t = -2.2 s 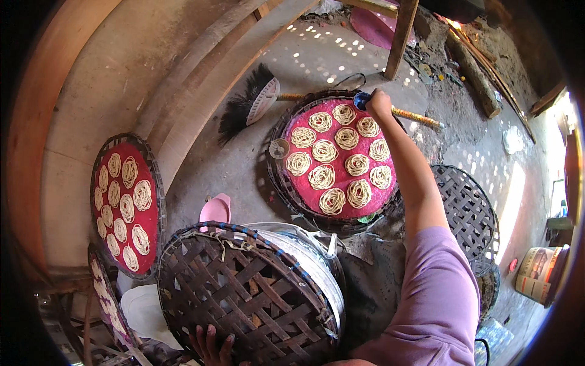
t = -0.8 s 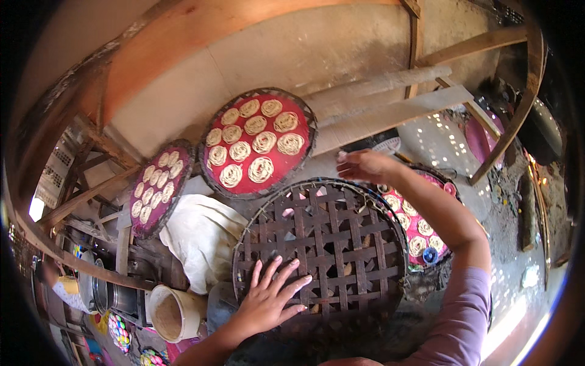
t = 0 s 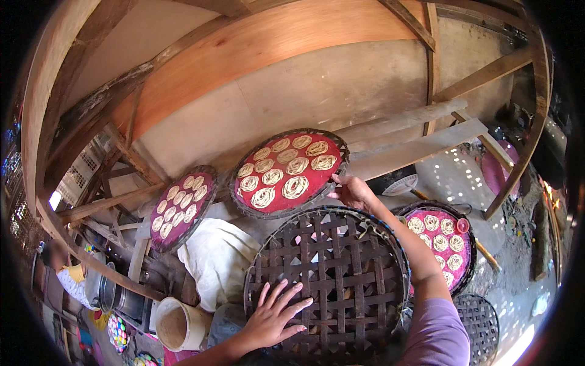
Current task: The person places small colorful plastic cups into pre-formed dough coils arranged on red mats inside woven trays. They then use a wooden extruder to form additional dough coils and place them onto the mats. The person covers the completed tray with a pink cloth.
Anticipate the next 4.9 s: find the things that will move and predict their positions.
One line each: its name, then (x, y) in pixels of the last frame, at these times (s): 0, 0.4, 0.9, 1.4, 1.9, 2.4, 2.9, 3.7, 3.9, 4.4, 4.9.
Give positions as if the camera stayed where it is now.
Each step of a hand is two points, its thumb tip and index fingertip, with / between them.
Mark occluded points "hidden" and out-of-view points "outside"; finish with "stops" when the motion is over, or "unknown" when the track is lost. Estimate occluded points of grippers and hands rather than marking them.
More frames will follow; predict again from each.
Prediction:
woven tray with red mat and dough coils: (289, 172) (374, 146) (476, 236) (434, 246) (430, 250) stops
right hand: (334, 175)/(327, 173) (423, 181)/(422, 175) (480, 289)/(484, 280) (437, 289)/(441, 285) (433, 294)/(436, 289) (443, 289)/(438, 288) (489, 269)/(491, 253) (443, 255)/(444, 207) (393, 275)/(414, 222) (337, 286)/(362, 238) (321, 290)/(337, 262)

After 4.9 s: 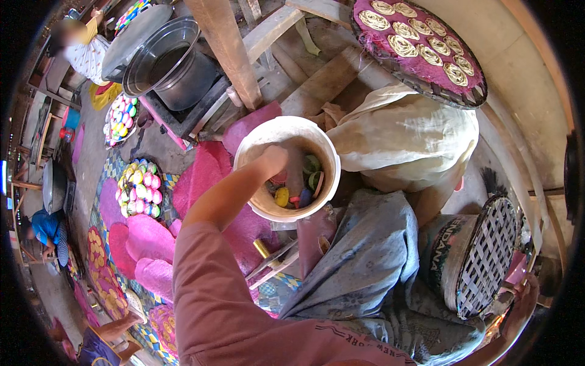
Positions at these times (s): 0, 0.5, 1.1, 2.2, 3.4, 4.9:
small red plastic cup: hidden (287, 174) (272, 182) (538, 251) (490, 269) (495, 274)
left hand: (283, 162)/(281, 163) (278, 166)/(279, 165) (272, 179)/(271, 175) (474, 257)/(492, 239) (468, 256)/(479, 230) (484, 143)/(471, 128)
right hand: (530, 288)/(530, 274) (524, 289)/(523, 277) (516, 295)/(514, 287) (532, 245)/(532, 237) (487, 267)/(486, 271) (477, 265)/(478, 264)

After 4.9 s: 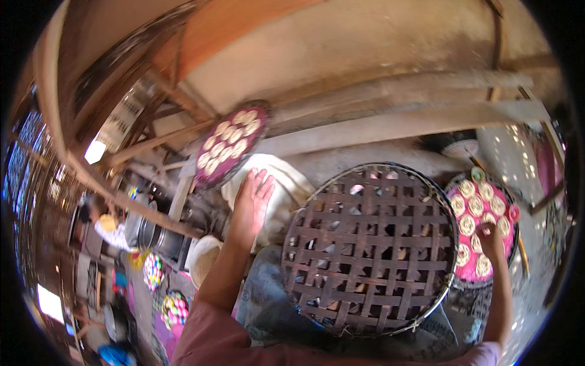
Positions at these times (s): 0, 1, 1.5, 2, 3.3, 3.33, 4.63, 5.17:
woven tray with purple mat and dough coils: (230, 143) (244, 127) (453, 141) (519, 209) (479, 227) stops
left hand: (251, 178)/(261, 171) (222, 172)/(218, 166) (339, 157)/(346, 149) (435, 177)/(433, 141) (294, 209)/(296, 189) (293, 209)/(295, 189) (284, 209)/(287, 192) (283, 208)/(284, 191)
right hand: (479, 231)/(480, 229) (496, 199)/(495, 201) (555, 152)/(528, 144) (550, 267)/(544, 252) (508, 268)/(500, 264) (508, 269)/(500, 266) (455, 262)/(458, 257) (447, 254)/(449, 252)

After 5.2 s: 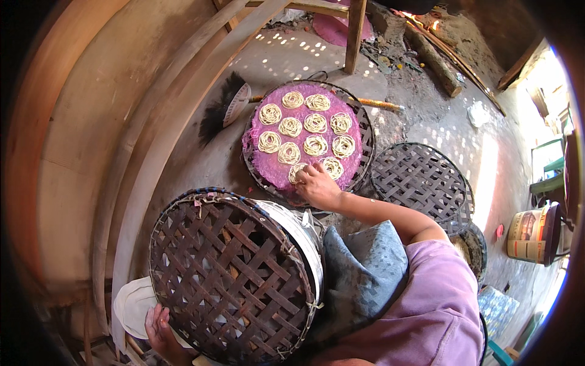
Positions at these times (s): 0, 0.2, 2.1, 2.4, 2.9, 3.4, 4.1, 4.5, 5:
woven tray with purple mat and dough coils: (307, 142) (307, 143) hidden hidden (337, 169) (312, 141) (308, 141) (312, 138) (315, 139)
small bright green plastic cup: hidden hidden (196, 357) (168, 363) (407, 186) (386, 128) (377, 143) (362, 142) (353, 144)
left hand: (158, 320)/(147, 307) (158, 324)/(148, 309) (194, 365)/(190, 363) outside (379, 189)/(370, 185) (373, 160)/(374, 168) (333, 170)/(340, 171) (333, 166)/(339, 165) (337, 169)/(343, 169)
right hand: (301, 192)/(302, 188) (308, 203)/(307, 198) outside outside (428, 209)/(427, 178) (398, 121)/(396, 125) (390, 141)/(387, 139) (371, 140)/(371, 138) (372, 137)/(370, 137)

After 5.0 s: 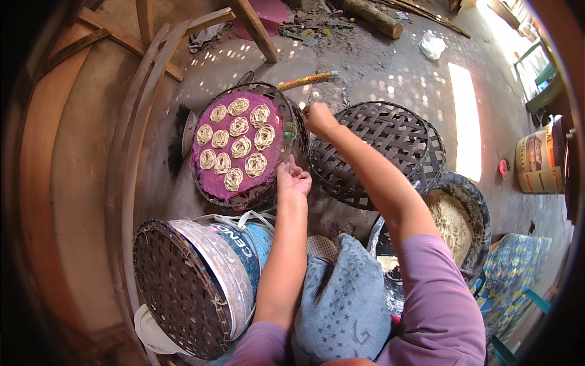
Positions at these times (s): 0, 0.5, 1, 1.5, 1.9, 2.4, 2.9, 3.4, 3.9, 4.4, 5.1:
empty dark woven tray: (375, 149) (375, 149) (375, 149) (375, 149) (368, 144) (366, 147) (383, 111) (142, 136) (180, 315) (184, 314) hidden
empty dark woven tray: hidden hidden (434, 156) (434, 156) (434, 156) (434, 156) (434, 156) (434, 156) (401, 174) (361, 78) (186, 309)
left hand: (279, 162)/(287, 159) (297, 191)/(299, 186) (296, 322)/(299, 313) (289, 350)/(286, 342) (306, 322)/(302, 314) (244, 320)/(248, 314) (194, 341)/(197, 328) (202, 342)/(206, 332) (202, 353)/(209, 336) (215, 346)/(202, 333) (190, 356)/(198, 330)
right hand: (307, 116)/(306, 117) (313, 121)/(315, 125) (314, 168)/(310, 165) (280, 176)/(276, 180) (352, 168)/(362, 155) (359, 175)/(364, 164) (423, 89)/(416, 90) unknown

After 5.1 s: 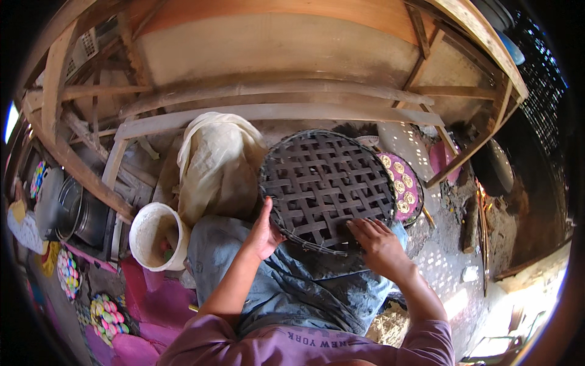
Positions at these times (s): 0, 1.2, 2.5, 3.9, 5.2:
wooden dough extruder with brass cylinder: hidden (213, 309) (192, 271) (190, 269) (244, 236)
pink mesh mat: hidden (171, 311) (171, 311) (169, 333) (86, 302)
left hand: (266, 198)/(288, 200) (224, 302)/(215, 295) (216, 364)/outside (175, 294)/(166, 297) (58, 295)/(55, 287)
right hand: (364, 248)/(352, 223) (381, 187)/(378, 175) (217, 313)/(212, 295) (218, 311)/(213, 301) (270, 302)/(260, 285)

